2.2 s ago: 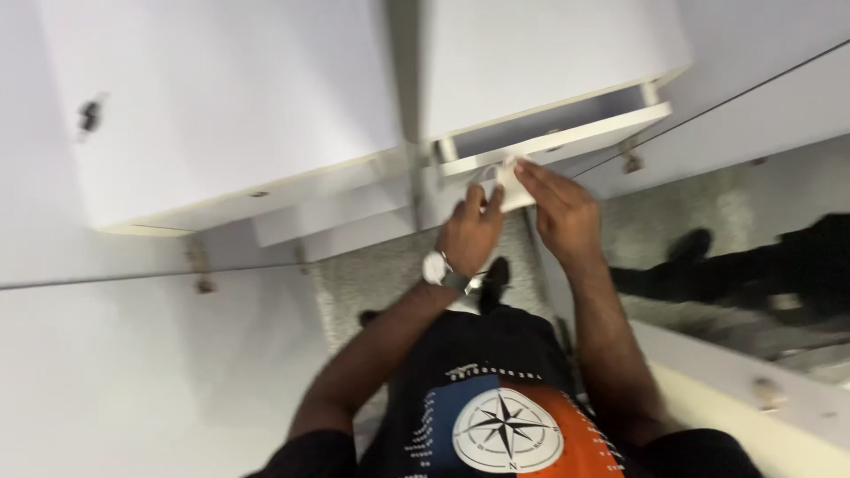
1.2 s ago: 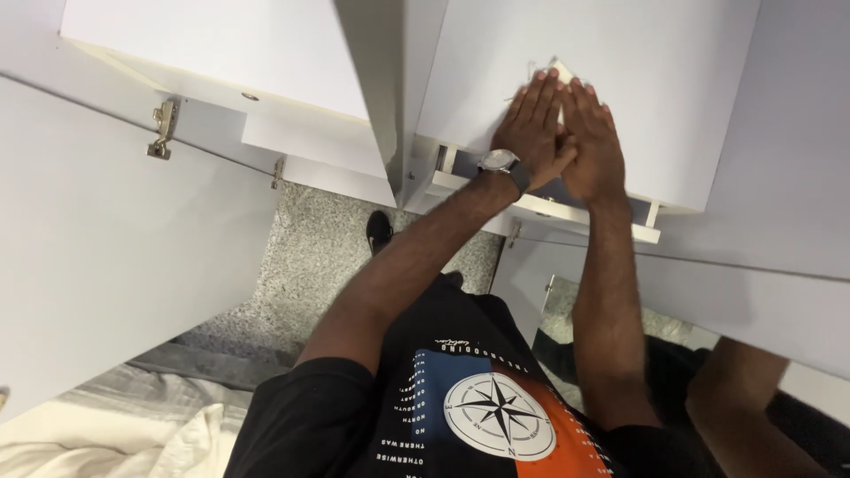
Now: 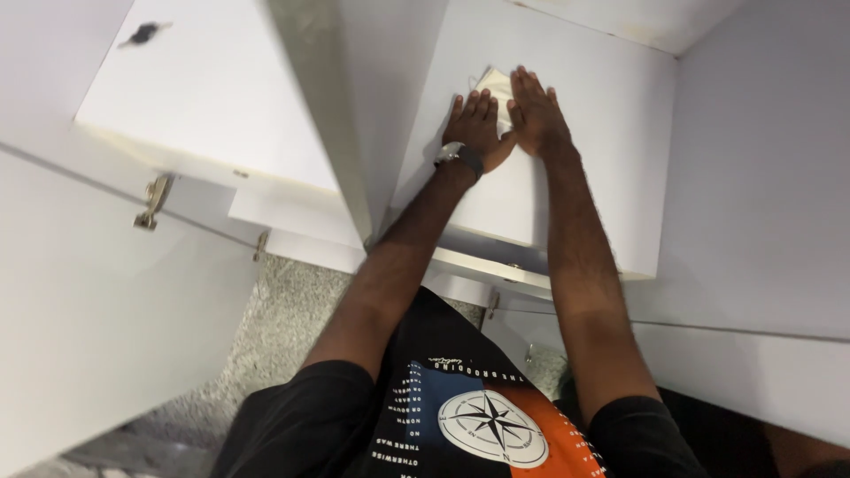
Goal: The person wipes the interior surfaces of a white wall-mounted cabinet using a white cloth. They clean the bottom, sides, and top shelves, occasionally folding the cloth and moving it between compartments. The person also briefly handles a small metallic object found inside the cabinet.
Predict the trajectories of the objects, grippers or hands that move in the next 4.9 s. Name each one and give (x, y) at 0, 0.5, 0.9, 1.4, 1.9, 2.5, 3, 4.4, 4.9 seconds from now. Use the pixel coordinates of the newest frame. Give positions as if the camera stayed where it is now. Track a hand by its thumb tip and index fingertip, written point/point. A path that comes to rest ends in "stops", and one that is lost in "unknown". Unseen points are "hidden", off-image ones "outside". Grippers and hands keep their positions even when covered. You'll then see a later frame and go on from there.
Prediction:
white cloth: (498, 96) (549, 127) (518, 158) (360, 211) (446, 258) (570, 303) (538, 287) (518, 316) (597, 321)
left hand: (515, 131)/(492, 97) (550, 174)/(545, 134) (510, 205)/(506, 162) (365, 258)/(364, 221) (425, 278)/(436, 275) (568, 319)/(565, 322) (512, 316)/(535, 312) (505, 337)/(517, 321) (576, 344)/(589, 327)
right hand: (510, 101)/(515, 71) (562, 142)/(577, 114) (521, 176)/(536, 149) (368, 244)/(367, 210) (442, 291)/(450, 254) (560, 331)/(588, 305) (552, 317)/(556, 289) (530, 347)/(531, 333) (607, 355)/(612, 341)

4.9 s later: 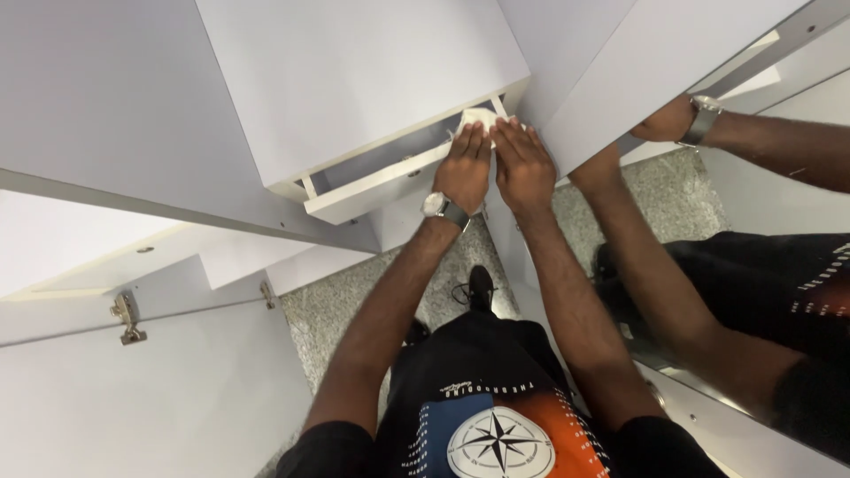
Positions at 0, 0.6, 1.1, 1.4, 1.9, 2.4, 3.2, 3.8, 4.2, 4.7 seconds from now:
white cloth: (478, 122) (491, 103) (501, 101) (511, 114) (385, 178) (330, 206) (358, 320) (376, 358) (353, 370) (282, 339)
white drawer: (405, 162) (405, 162) (421, 160) (431, 153) (415, 150) (381, 156) (390, 226) (395, 232) (382, 232) (374, 245)
left hand: (481, 159)/(483, 135) (486, 139)/(487, 111) (504, 125)/(504, 123) (508, 140)/(509, 131) (392, 199)/(393, 187) (330, 218)/(330, 200) (344, 329)/(348, 309) (368, 362)/(366, 351) (348, 362)/(349, 360) (271, 337)/(245, 320)
right hand: (499, 145)/(494, 128) (500, 117)/(496, 104) (508, 98)/(513, 96) (521, 111)/(525, 109) (397, 181)/(399, 171) (330, 220)/(316, 198) (360, 330)/(353, 309) (374, 368)/(368, 346) (340, 378)/(333, 356) (292, 337)/(292, 314)

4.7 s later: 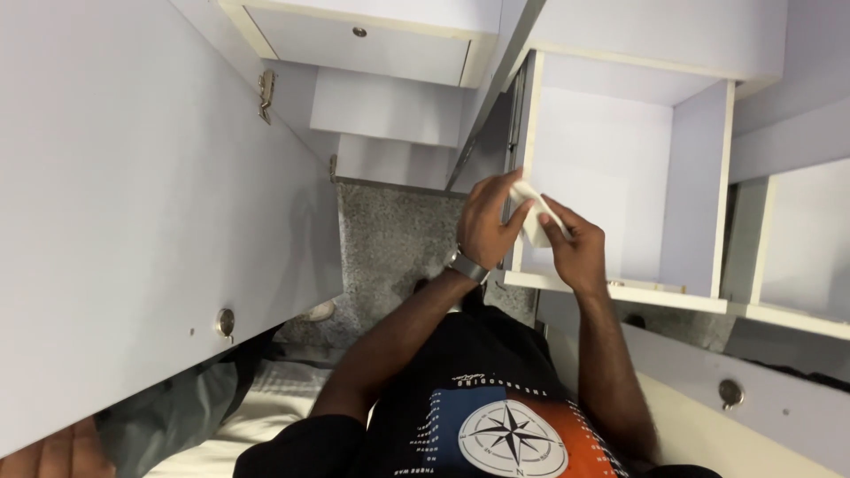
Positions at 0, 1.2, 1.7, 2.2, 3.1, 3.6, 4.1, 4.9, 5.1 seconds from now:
white cloth: (535, 212) (533, 74) (540, 95) (532, 169) (534, 264) (572, 300) (581, 289) (551, 196) (557, 195)
left hand: (537, 205)/(529, 175) (539, 88)/(527, 75) (545, 105)/(534, 100) (541, 183)/(519, 188) (532, 273)/(526, 264) (566, 307)/(564, 295) (583, 285)/(572, 281) (539, 209)/(536, 183) (535, 194)/(536, 185)
right hand: (542, 217)/(544, 197) (546, 56)/(551, 59) (540, 62)/(547, 73) (540, 149)/(544, 163) (542, 276)/(546, 264) (585, 303)/(587, 296) (582, 295)/(600, 272) (577, 201)/(573, 187) (580, 200)/(580, 185)

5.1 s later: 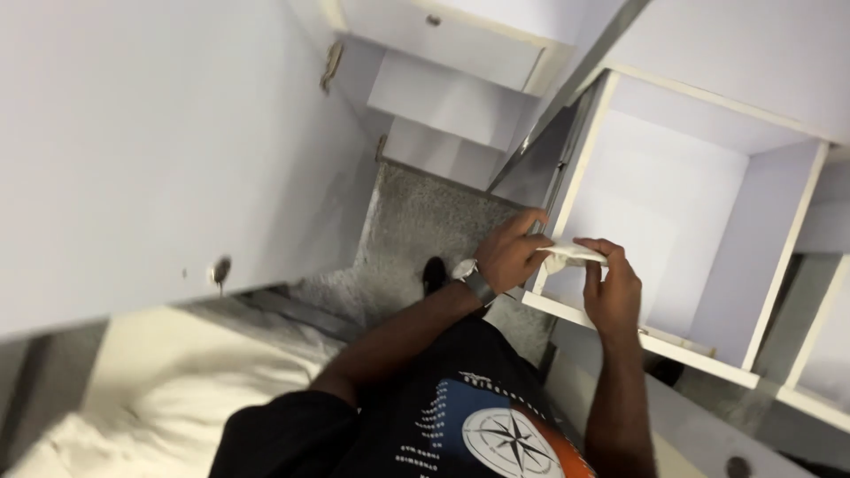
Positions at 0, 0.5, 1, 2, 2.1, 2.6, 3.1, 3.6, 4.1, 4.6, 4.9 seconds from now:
white cloth: (568, 256) (639, 248) (696, 234) (677, 161) (654, 151) (572, 126) (620, 158) (681, 190) (692, 176) (644, 188) (609, 185)
left hand: (547, 252)/(548, 243) (610, 234)/(620, 230) (645, 195)/(667, 165) (656, 197)/(671, 177) (641, 186)/(650, 166) (579, 153)/(574, 123) (616, 200)/(608, 179) (671, 234)/(667, 212) (672, 204)/(673, 191) (631, 219)/(632, 200) (588, 216)/(580, 211)
right hand: (591, 264)/(594, 250) (668, 264)/(661, 244) (673, 280)/(680, 252) (680, 194)/(684, 161) (663, 183)/(664, 151) (581, 114)/(573, 100) (638, 191)/(634, 161) (686, 225)/(694, 207) (684, 192)/(691, 177) (650, 192)/(663, 182) (599, 209)/(617, 185)

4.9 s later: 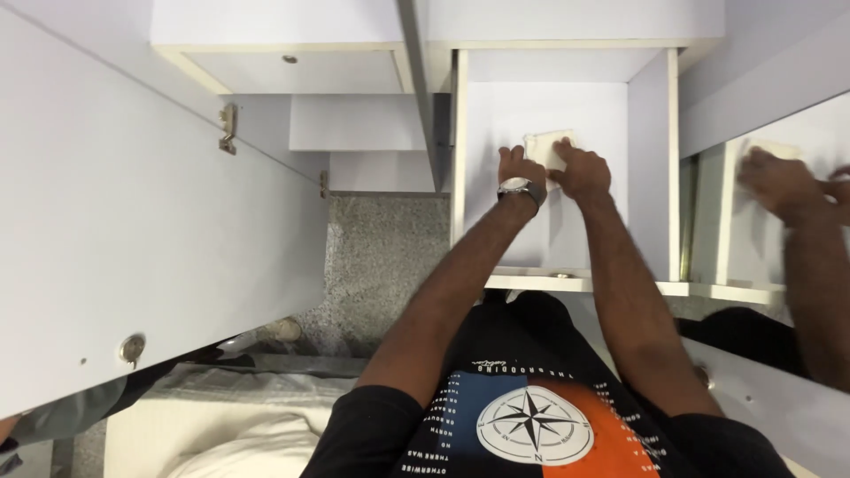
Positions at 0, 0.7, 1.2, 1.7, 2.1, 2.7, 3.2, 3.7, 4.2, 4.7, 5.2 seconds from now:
white cloth: (549, 149) (481, 177) hidden hidden hidden (603, 270) (536, 295) (514, 284) (526, 271) (525, 196) (526, 123)
white drawer: (566, 170) (566, 170) (566, 170) (566, 170) (566, 170) (566, 170) (566, 170) (566, 170) (566, 170) (568, 123) (568, 79)
left hand: (535, 186)/(527, 183) (482, 245)/(483, 223) (481, 264)/(468, 256) (488, 283)/(475, 276) (571, 278)/(561, 276) (589, 276)/(587, 270) (526, 291)/(527, 284) (507, 299)/(505, 287) (516, 278)/(512, 277) (511, 217)/(516, 208) (516, 152)/(517, 147)
right hand: (547, 174)/(559, 145) (491, 207)/(479, 172) (491, 271)/(480, 271) (488, 292)/(485, 287) (565, 291)/(566, 283) (611, 275)/(606, 265) (541, 294)/(530, 273) (524, 299)/(520, 289) (537, 279)/(532, 272) (533, 214)/(531, 209) (542, 148)/(534, 134)

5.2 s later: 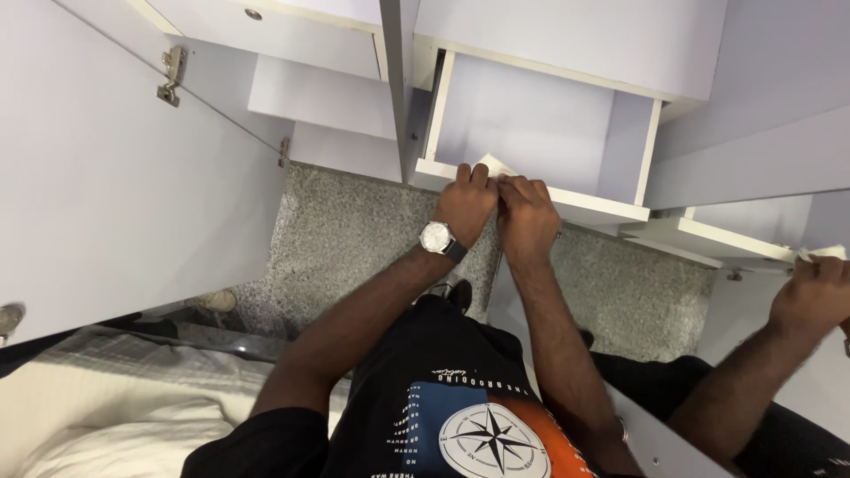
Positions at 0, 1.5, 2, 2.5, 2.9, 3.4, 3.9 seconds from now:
white cloth: (494, 167) (515, 93) (382, 175) (301, 191) (357, 34) outside (512, 30)
white drawer: (542, 139) (558, 117) (509, 146) (509, 146) (509, 146) hidden hidden
left hand: (480, 193)/(482, 188) (499, 113)/(499, 114) (378, 191)/(377, 189) (288, 192)/(281, 178) (347, 54)/(363, 41) (458, 31)/outside (503, 66)/(516, 33)
right hand: (506, 198)/(500, 183) (524, 119)/(524, 105) (398, 187)/(392, 183) (321, 194)/(320, 192) (374, 49)/(369, 34) (462, 14)/outside (508, 71)/(517, 34)

